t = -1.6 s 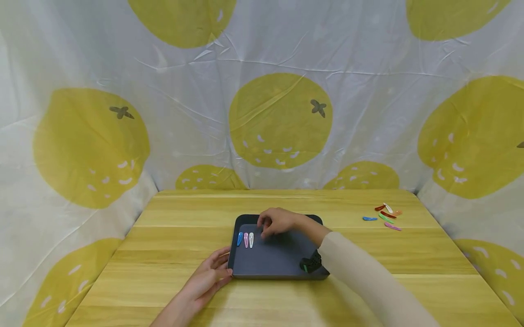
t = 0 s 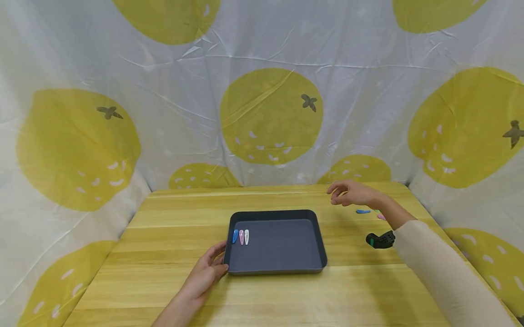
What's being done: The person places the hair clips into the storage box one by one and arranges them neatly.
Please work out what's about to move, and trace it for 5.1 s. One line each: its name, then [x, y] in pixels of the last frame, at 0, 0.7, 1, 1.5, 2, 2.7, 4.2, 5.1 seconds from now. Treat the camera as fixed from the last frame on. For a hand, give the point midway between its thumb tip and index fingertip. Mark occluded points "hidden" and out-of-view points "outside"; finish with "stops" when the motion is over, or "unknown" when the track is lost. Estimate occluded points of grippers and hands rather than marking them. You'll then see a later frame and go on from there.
pink hair clip: [382, 217] [382, 217] [382, 217] [384, 218] [381, 216] [380, 212] [334, 212] [303, 212]
right hand: [325, 199] [360, 200] [371, 207] [378, 217] [378, 218] [375, 214] [327, 211] [296, 211]

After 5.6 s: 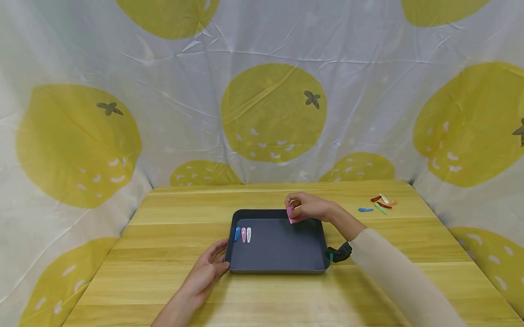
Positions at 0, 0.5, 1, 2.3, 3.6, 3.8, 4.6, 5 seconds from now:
pink hair clip: [290, 215] [273, 221] [258, 230] [254, 235] stops
right hand: [282, 213] [265, 221] [251, 229] [251, 233] [283, 220] [288, 218] [320, 203] [335, 201]

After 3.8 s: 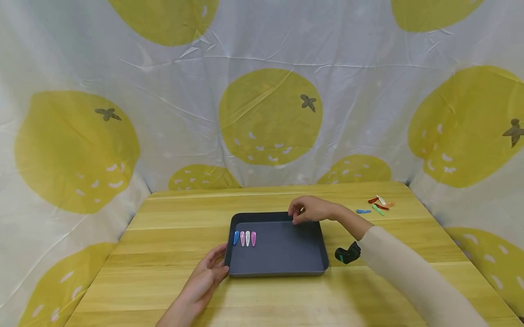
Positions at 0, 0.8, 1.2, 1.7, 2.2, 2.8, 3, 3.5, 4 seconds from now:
blue hair clip: [363, 212] [363, 212] [363, 212] [363, 212] [362, 211] [364, 214] [363, 214] [354, 212] [341, 212]
right hand: [287, 220] [318, 205] [333, 203] [348, 206] [354, 212] [355, 214] [353, 214] [344, 209] [333, 207]

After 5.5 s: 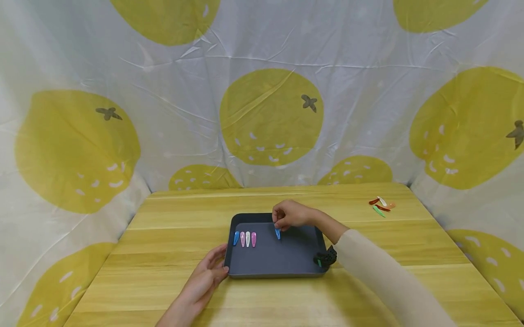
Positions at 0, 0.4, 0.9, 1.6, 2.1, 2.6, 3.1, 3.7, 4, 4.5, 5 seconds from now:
blue hair clip: [278, 233] [265, 236] [260, 240] stops
right hand: [270, 226] [258, 230] [253, 235] [252, 237] [256, 233] [269, 225] [290, 219] [321, 210] [335, 207] [361, 199] [381, 201]

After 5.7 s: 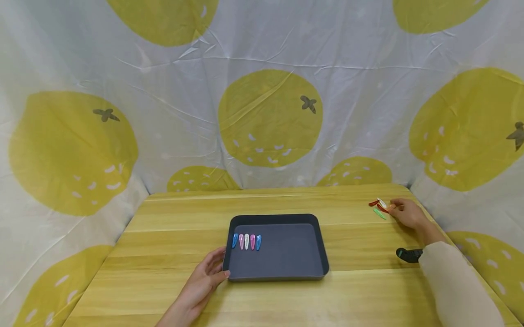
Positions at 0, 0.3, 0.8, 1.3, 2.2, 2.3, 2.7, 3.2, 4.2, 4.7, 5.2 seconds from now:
orange hair clip: [391, 207] [391, 208] [389, 209] [387, 206] [364, 204] [360, 204] [346, 205] [330, 208] [295, 224] [271, 236] [265, 243]
right hand: [387, 206] [387, 208] [387, 211] [386, 207] [360, 206] [356, 206] [341, 206] [326, 209] [291, 221] [267, 233] [259, 241]

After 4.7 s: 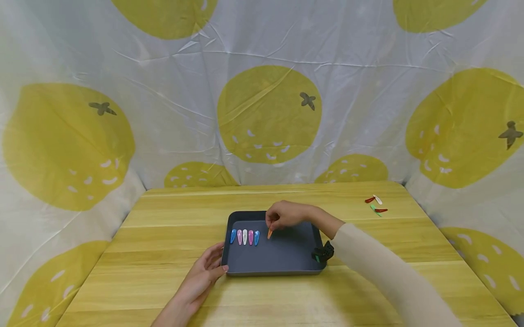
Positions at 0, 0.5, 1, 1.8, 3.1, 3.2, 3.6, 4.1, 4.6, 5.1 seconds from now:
orange hair clip: [270, 232] [264, 239] stops
right hand: [265, 229] [257, 236] [255, 235] [258, 230] [301, 209] [306, 207] [325, 198] [352, 195] [373, 202] [376, 208]

